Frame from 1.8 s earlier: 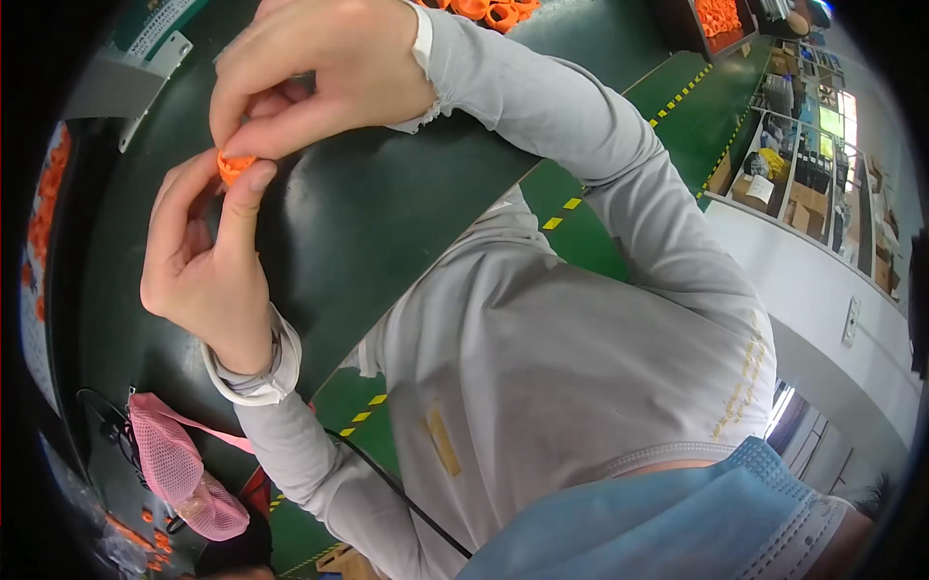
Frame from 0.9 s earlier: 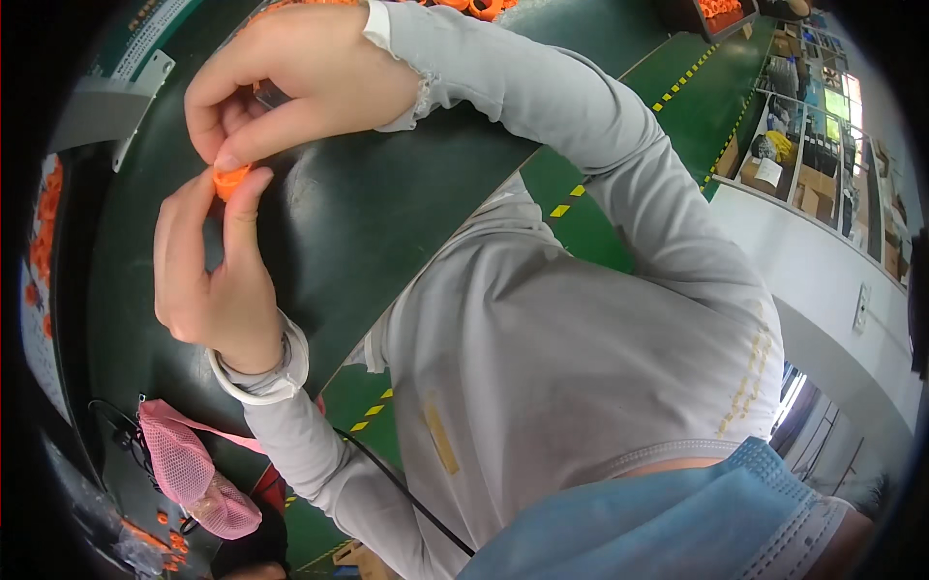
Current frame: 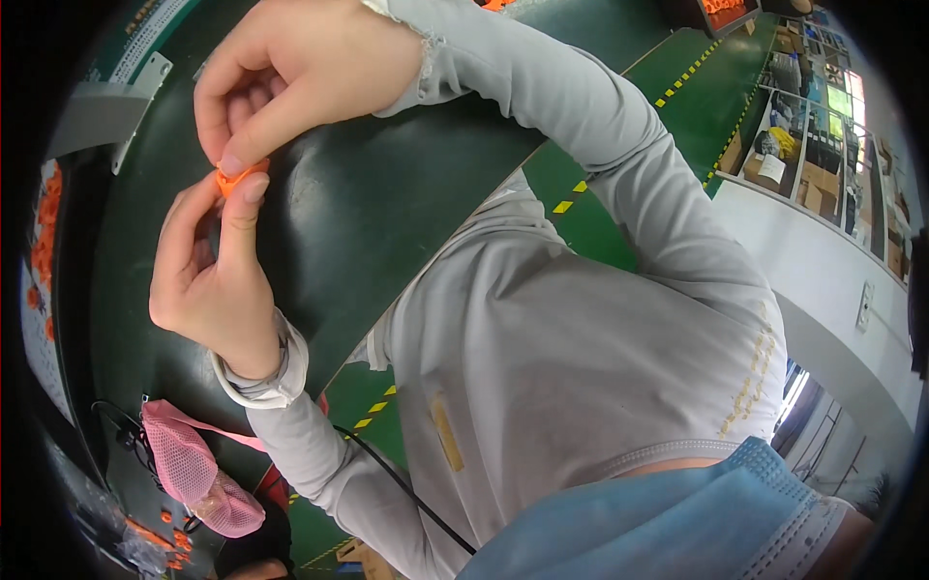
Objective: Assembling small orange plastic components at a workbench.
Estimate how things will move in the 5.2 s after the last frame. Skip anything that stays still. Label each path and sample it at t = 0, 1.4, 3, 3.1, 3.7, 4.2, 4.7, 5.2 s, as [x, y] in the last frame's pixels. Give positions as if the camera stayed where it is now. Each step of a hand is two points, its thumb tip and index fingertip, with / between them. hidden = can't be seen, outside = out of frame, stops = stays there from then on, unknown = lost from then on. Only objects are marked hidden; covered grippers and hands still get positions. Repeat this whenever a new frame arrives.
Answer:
orange plastic ring housing: [237, 177] [195, 186] [227, 177] [227, 178] [242, 179] [251, 181] [258, 194] [226, 177]
left hand: [250, 177]/[225, 170] [165, 202]/[186, 163] [238, 177]/[213, 160] [241, 177]/[215, 160] [267, 171]/[230, 166] [238, 186]/[224, 175] [233, 200]/[226, 179] [249, 170]/[217, 158]
right hand: [227, 174]/[226, 164] [219, 146]/[207, 134] [234, 166]/[232, 148] [240, 171]/[238, 152] [238, 173]/[243, 154] [241, 178]/[243, 157] [241, 191]/[230, 167] [222, 159]/[216, 138]

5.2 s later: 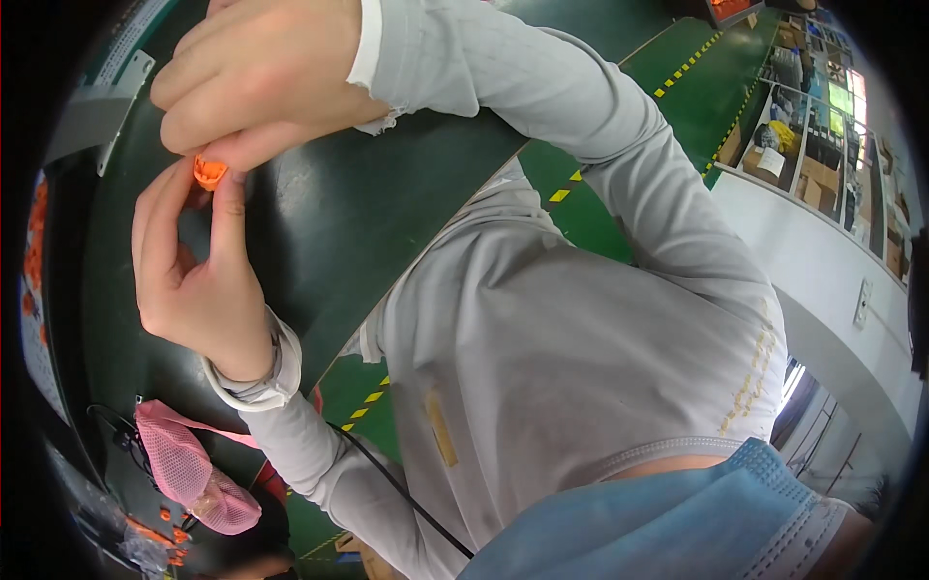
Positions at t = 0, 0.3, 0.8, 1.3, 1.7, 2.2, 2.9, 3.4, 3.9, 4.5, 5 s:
orange plastic ring housing: [209, 173] [201, 168] [205, 174] [201, 174] [204, 175] [224, 179] [242, 193] [240, 163] [236, 159] [208, 171] [229, 185]
left hand: [232, 164]/[199, 153] [224, 164]/[186, 166] [217, 167]/[186, 168] [216, 165]/[184, 166] [223, 165]/[189, 166] [240, 171]/[206, 163] [214, 192]/[218, 191] [239, 177]/[221, 162] [232, 177]/[219, 156] [169, 193]/[198, 163] [205, 199]/[220, 186]
right hand: [204, 154]/[198, 132] [207, 141]/[212, 113] [209, 145]/[210, 120] [205, 159]/[193, 135] [201, 142]/[210, 109] [217, 175]/[221, 150] [215, 187]/[191, 168] [216, 164]/[202, 153] [203, 150]/[210, 141] [229, 165]/[215, 144] [251, 186]/[240, 163]

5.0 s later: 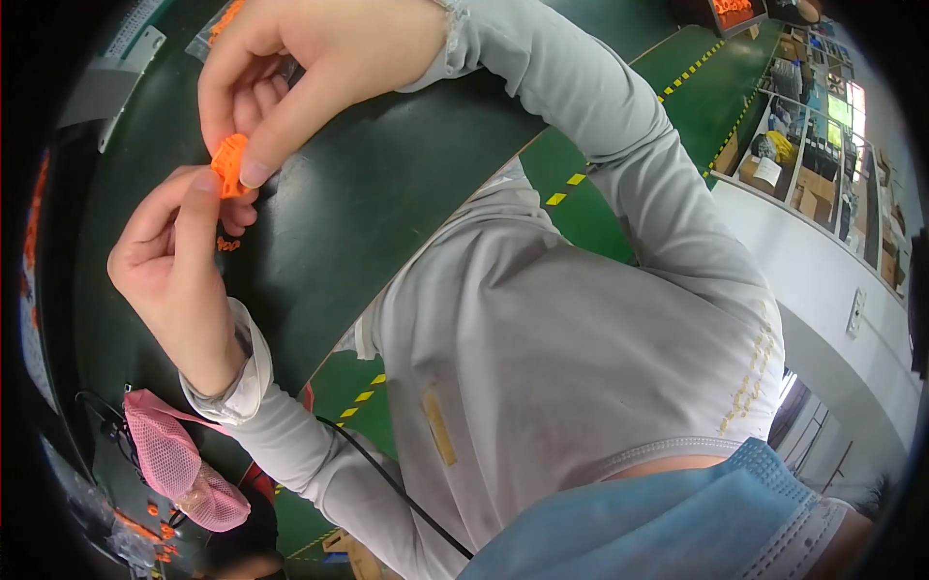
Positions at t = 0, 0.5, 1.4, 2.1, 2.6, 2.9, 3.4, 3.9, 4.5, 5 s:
orange plastic ring housing: [232, 165] [226, 157] hidden [253, 181] [254, 172] [253, 172] [204, 152] [217, 165] [209, 144] [172, 158]
left hand: [206, 179]/[222, 168] [205, 178]/[212, 169] [242, 173]/[238, 177] [235, 176]/[228, 174] [236, 176]/[229, 174] [237, 174]/[230, 172] [187, 177]/[188, 165] [201, 191]/[209, 181] [201, 155]/[214, 164] [163, 176]/[191, 152]
right hand: [256, 165]/[245, 142] [233, 186]/[238, 153] [246, 161]/[266, 129] [245, 171]/[260, 146] [249, 173]/[253, 148] [249, 171]/[255, 147] [211, 177]/[193, 142] [220, 157]/[204, 143] [220, 164]/[197, 133] [196, 182]/[168, 155]

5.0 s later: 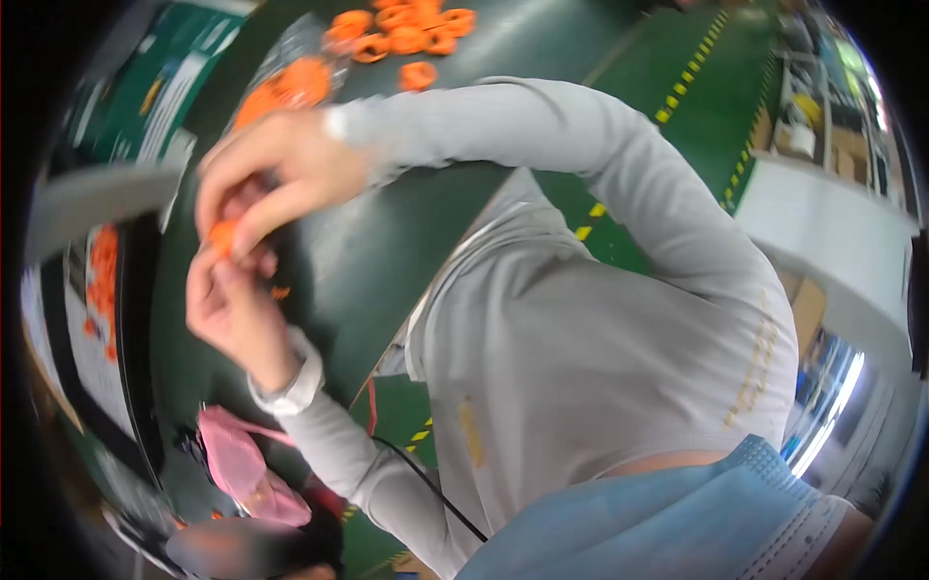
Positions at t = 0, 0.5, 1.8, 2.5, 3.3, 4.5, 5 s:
orange plastic ring housing: hidden hidden [158, 296] [143, 299] [230, 247] [228, 260] [254, 256]
left hand: [219, 250]/[237, 228] [86, 295]/[100, 308] [162, 308]/[148, 277] [133, 324]/[140, 264] [204, 263]/[224, 212] [209, 268]/[223, 223] [245, 254]/[239, 223]
right hand: [244, 255]/[220, 237] [222, 176]/[206, 163] [180, 260]/[198, 276] [289, 272]/[282, 266] [234, 188]/[206, 193] [226, 199]/[209, 200] [241, 207]/[236, 205]

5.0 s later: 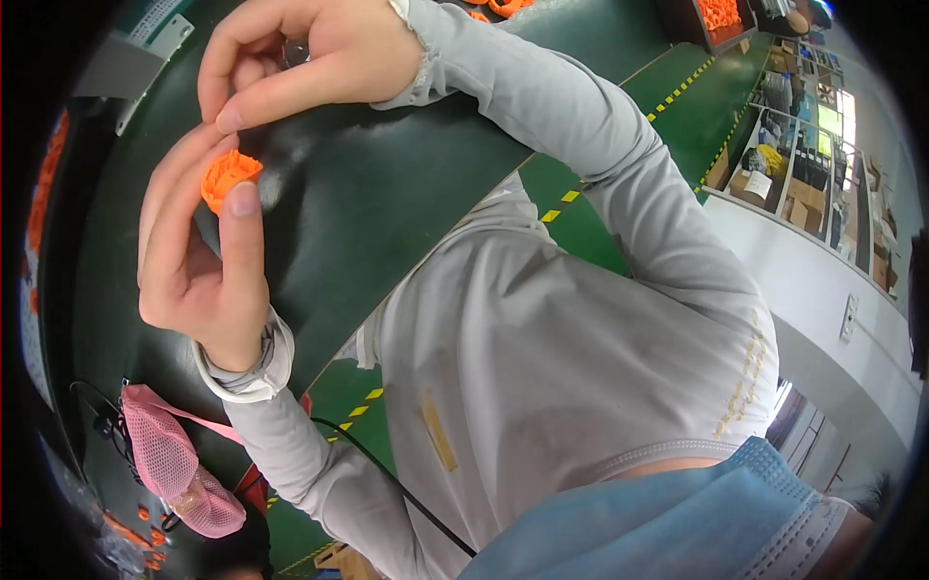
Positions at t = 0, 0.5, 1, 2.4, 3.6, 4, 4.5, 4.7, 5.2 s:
orange plastic ring housing: [229, 180] [232, 183] [212, 172] [204, 156] [247, 161] [268, 162] [240, 157] stops
tiny orange plastic insert: hidden [222, 127] hidden hidden [236, 150] hidden hidden hidden hidden
left hand: [219, 174]/[222, 131] [224, 172]/[226, 135] [206, 169]/[213, 137] [185, 165]/[205, 118] [258, 162]/[242, 133] [282, 168]/[262, 140] [246, 158]/[240, 138] stops
right hand: [236, 106]/[230, 103] [241, 110]/[236, 93] [238, 105]/[233, 94] [237, 89]/[237, 75] [252, 144]/[246, 131] [262, 145]/[255, 137] [237, 151]/[234, 138] stops

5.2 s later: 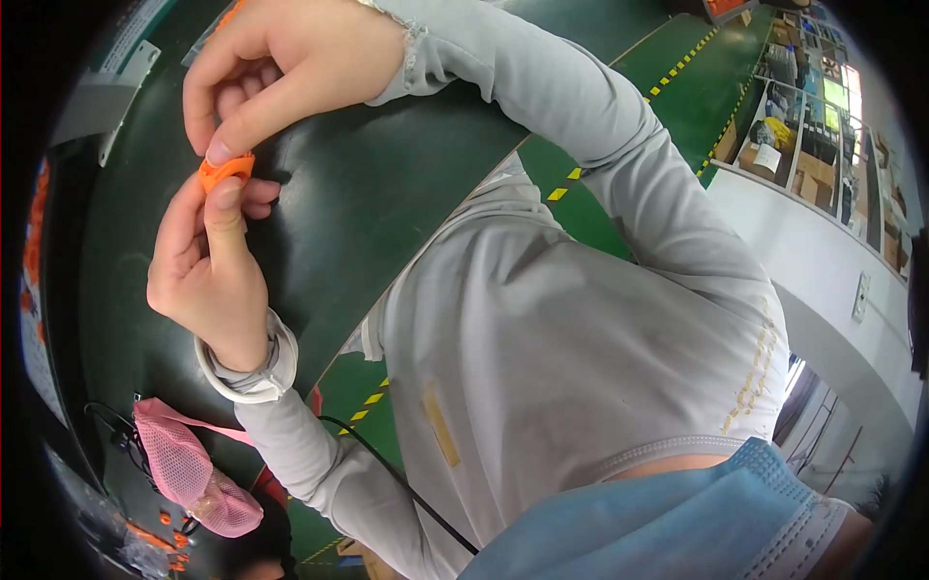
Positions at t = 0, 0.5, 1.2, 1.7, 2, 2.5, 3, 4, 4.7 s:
orange plastic ring housing: [226, 173] [230, 173] [193, 172] [225, 177] [234, 182] [239, 179] [236, 182] [258, 184] [268, 179]
left hand: [227, 172]/[225, 151] [230, 172]/[232, 153] [183, 179]/[200, 155] [189, 190]/[201, 175] [205, 193]/[213, 183] [218, 187]/[218, 193] [219, 185]/[220, 184] [246, 178]/[246, 186] [250, 176]/[249, 188]
right hand: [215, 166]/[214, 155] [215, 166]/[217, 151] [218, 201]/[209, 162] [241, 203]/[239, 162] [251, 204]/[245, 168] [257, 188]/[246, 156] [255, 190]/[246, 156] [259, 175]/[270, 152] unknown

